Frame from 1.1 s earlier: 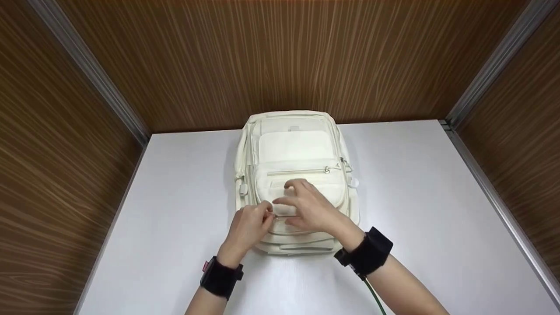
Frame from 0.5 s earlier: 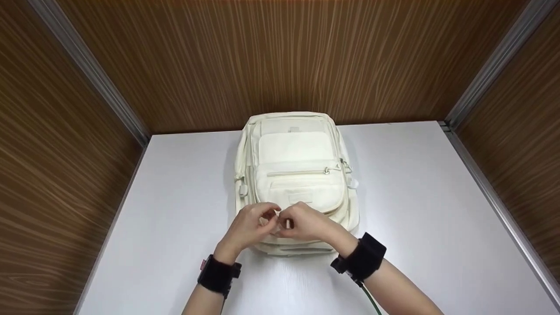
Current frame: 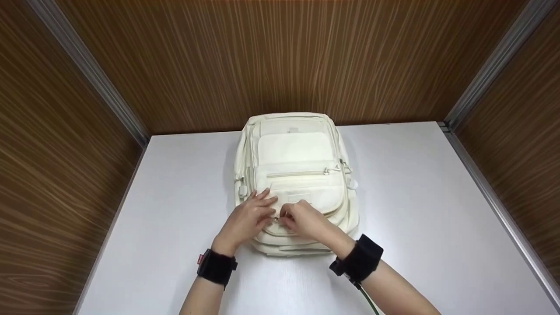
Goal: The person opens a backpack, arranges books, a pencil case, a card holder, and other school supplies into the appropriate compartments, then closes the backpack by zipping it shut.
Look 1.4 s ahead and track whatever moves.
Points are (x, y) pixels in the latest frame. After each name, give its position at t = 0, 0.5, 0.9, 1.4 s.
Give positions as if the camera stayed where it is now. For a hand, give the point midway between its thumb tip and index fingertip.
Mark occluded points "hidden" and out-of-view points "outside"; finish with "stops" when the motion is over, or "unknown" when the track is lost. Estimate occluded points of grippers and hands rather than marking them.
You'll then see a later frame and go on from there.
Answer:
right hand: (284, 218) (292, 220) (313, 219) (338, 214)

